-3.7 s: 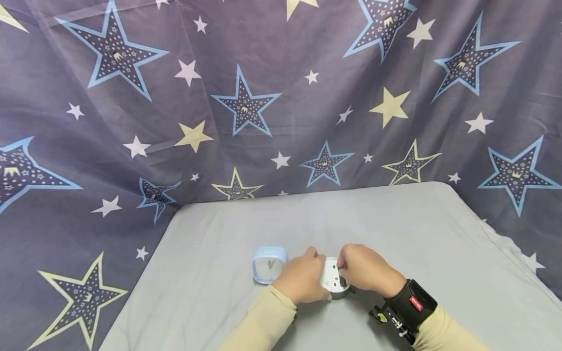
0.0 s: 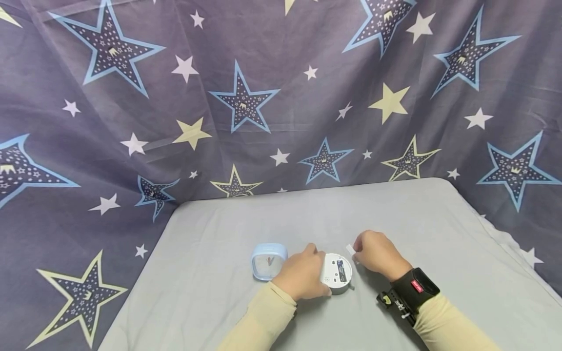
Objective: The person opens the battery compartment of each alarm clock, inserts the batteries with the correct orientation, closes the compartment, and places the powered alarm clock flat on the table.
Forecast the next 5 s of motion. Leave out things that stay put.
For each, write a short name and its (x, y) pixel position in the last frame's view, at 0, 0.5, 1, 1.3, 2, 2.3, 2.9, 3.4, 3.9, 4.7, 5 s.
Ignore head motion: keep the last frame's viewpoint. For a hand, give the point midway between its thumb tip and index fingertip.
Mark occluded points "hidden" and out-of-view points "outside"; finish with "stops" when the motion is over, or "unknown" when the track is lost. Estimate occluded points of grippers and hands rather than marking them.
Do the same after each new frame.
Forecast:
white battery cover: (351, 250) (350, 252) (347, 267) stops
right hand: (348, 253) (343, 249) (337, 260) (336, 263) (335, 264) (335, 264) (336, 262) (336, 263) (336, 265) (335, 273) (337, 269)

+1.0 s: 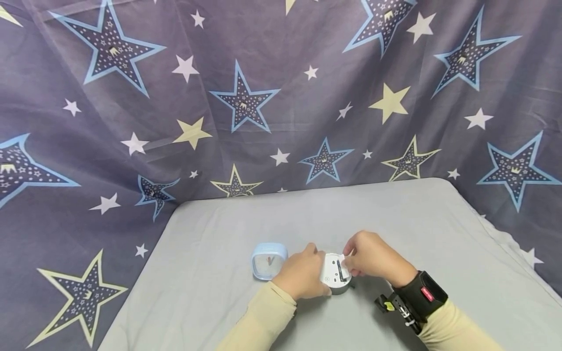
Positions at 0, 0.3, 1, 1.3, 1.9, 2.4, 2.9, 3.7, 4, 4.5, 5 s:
right hand: (337, 260) (336, 263) (335, 264) (335, 264) (336, 262) (336, 263) (336, 265) (335, 273) (337, 269) stops

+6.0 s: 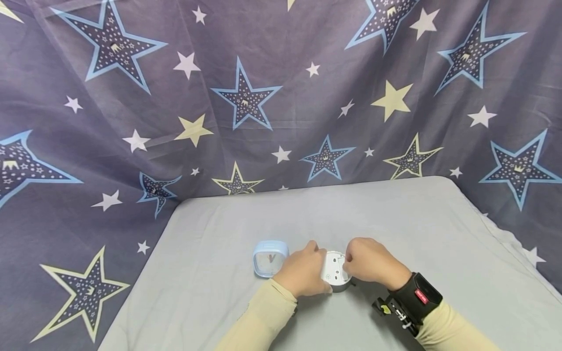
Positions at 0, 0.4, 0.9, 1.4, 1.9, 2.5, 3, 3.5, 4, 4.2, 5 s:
black twin-bell alarm clock: (335, 271) (336, 270) (336, 271) (336, 271) (336, 271) (336, 270) (336, 265) (335, 263) (331, 261) stops
left hand: (320, 273) (320, 273) (320, 273) (320, 273) (319, 272) (316, 269) (320, 268) (316, 257) (315, 244) (315, 240) (318, 236)
right hand: (341, 266) (342, 265) (338, 263) (337, 263) (337, 262) (338, 262) (337, 258) (336, 256) (334, 256) (330, 268) (330, 272)

